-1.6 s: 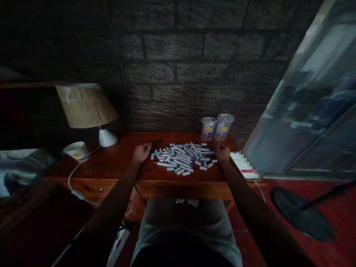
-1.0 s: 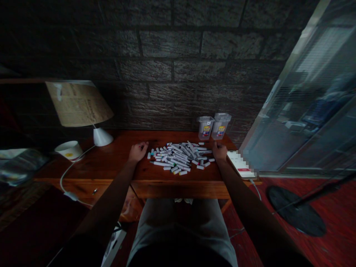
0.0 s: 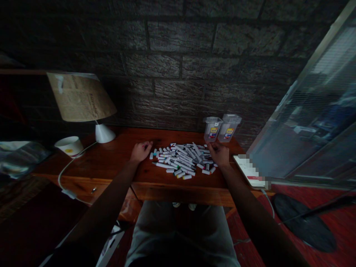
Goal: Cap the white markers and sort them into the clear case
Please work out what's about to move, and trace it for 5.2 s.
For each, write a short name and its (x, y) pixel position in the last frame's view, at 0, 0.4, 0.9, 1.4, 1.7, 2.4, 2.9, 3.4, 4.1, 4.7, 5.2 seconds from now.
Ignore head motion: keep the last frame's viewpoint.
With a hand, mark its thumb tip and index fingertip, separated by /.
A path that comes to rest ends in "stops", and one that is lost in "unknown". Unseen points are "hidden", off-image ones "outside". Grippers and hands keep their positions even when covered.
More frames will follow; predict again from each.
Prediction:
white uncapped marker: hidden hidden (191, 136) (182, 140) (181, 140) (163, 133) (161, 131) (162, 139) (143, 138) (130, 137) (110, 144)
left hand: (152, 143)/(149, 150) (156, 138)/(152, 146) (174, 125)/(175, 132) (181, 138)/(182, 136) (180, 140)/(181, 138) (163, 130)/(165, 128) (161, 128)/(162, 125) (162, 138)/(165, 137) (144, 138)/(150, 136) (136, 139)/(138, 137) (122, 139)/(125, 135)
right hand: (207, 143)/(208, 148) (194, 145)/(196, 147) (190, 130)/(189, 133) (184, 133)/(183, 135) (184, 133)/(182, 134) (192, 135)/(192, 139) (191, 136)/(191, 140) (191, 135)/(192, 141) (183, 146)/(182, 147) (181, 149)/(179, 150) (180, 150)/(179, 151)

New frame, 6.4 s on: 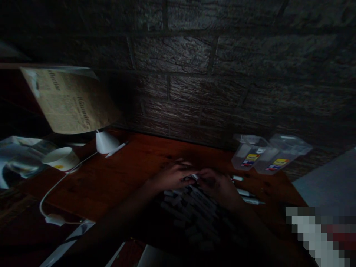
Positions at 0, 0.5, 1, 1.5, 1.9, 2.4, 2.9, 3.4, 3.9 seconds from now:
white uncapped marker: (194, 177) (189, 152) (176, 143) (142, 150) (129, 154) (121, 156) (119, 155) (118, 155) (120, 152)
left hand: (194, 183)/(201, 175) (184, 161)/(186, 155) (175, 149)/(177, 147) (135, 152)/(136, 153) (152, 151)/(141, 146) (147, 149)/(131, 147) (146, 149)/(132, 146) (145, 148)/(132, 148) (177, 156)/(178, 158)
right hand: (199, 181)/(197, 177) (218, 166)/(218, 164) (205, 180)/(204, 180) (206, 180)/(203, 181) (207, 181)/(205, 180) (207, 182)/(205, 180) (206, 184)/(204, 182) (206, 186)/(206, 185) (216, 169)/(211, 168)

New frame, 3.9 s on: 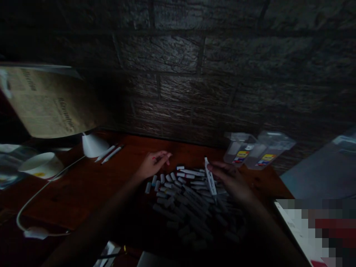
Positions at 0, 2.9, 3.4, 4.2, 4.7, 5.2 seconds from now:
white uncapped marker: (210, 177) (108, 158) (107, 159) (110, 156) stops
white uncapped marker: hidden hidden hidden (217, 171) (209, 164) (180, 174)
left hand: (169, 155)/(171, 158) (140, 151)/(126, 147) (139, 150)/(126, 148) (140, 150)/(123, 146) (161, 148)/(163, 152) (183, 171)/(186, 170)

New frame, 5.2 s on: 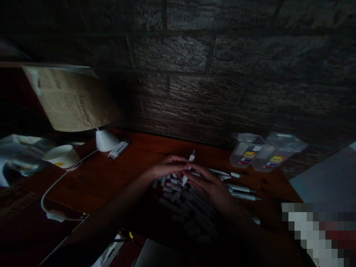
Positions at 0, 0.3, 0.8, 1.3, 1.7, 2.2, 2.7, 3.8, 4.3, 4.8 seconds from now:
white uncapped marker: (189, 168) (177, 153) (146, 146) (141, 150) (123, 151) (122, 153) (124, 151) stops
white uncapped marker: hidden hidden hidden hidden hidden hidden (195, 178) (188, 164) (184, 167) (151, 150)
left hand: (189, 168)/(192, 167) (178, 153)/(179, 150) (147, 148)/(143, 150) (161, 153)/(155, 147) (150, 147)/(137, 144) (151, 149)/(135, 145) (148, 147)/(132, 144) (184, 159)/(189, 165) (186, 163)/(188, 161) (149, 150)/(149, 151)
right hand: (192, 184)/(182, 172) (201, 175)/(196, 168) (197, 190)/(196, 187) (197, 190)/(194, 190) (197, 190)/(195, 190) (198, 188)/(195, 188) (200, 182)/(197, 181) (200, 176)/(196, 169) (196, 178)/(188, 171) (196, 194)/(191, 194)

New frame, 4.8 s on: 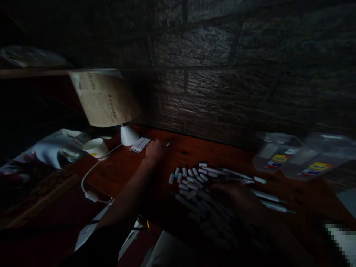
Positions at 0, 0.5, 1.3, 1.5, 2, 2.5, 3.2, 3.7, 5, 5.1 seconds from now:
white uncapped marker: (166, 145) (148, 146) (145, 145) stops
white uncapped marker: hidden hidden (214, 193) (221, 181) (229, 170) (220, 172) (179, 145) (159, 144) (147, 148) (146, 147)
left hand: (164, 146)/(165, 146) (175, 148)/(163, 141) (169, 144)/(155, 140) (176, 142)/(169, 137) (190, 149)/(191, 146) (211, 172)/(215, 162) (182, 143)/(181, 140) (160, 144)/(157, 144) (173, 144)/(163, 143) (171, 143)/(161, 143)
right hand: (212, 193)/(206, 193) (212, 192)/(205, 189) (215, 183)/(211, 176) (223, 172)/(218, 166) (231, 163)/(231, 170) (220, 170)/(217, 166) (224, 169)/(220, 166) (224, 169)/(220, 169) (226, 168)/(223, 168) (226, 168)/(224, 168)

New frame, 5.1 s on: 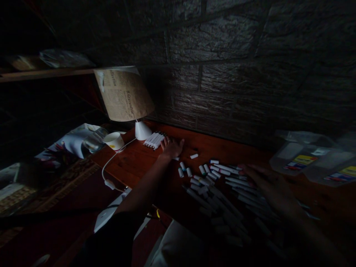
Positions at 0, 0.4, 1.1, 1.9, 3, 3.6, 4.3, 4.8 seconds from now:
white uncapped marker: hidden hidden hidden hidden (240, 161) (224, 172) (173, 140) (161, 144)
right hand: (243, 167)/(239, 168) (242, 167)/(238, 168) (244, 165)/(240, 169) (234, 171)/(230, 168) (243, 163)/(240, 157) (230, 170)/(229, 170) (243, 167)/(239, 170) (243, 167)/(240, 170)

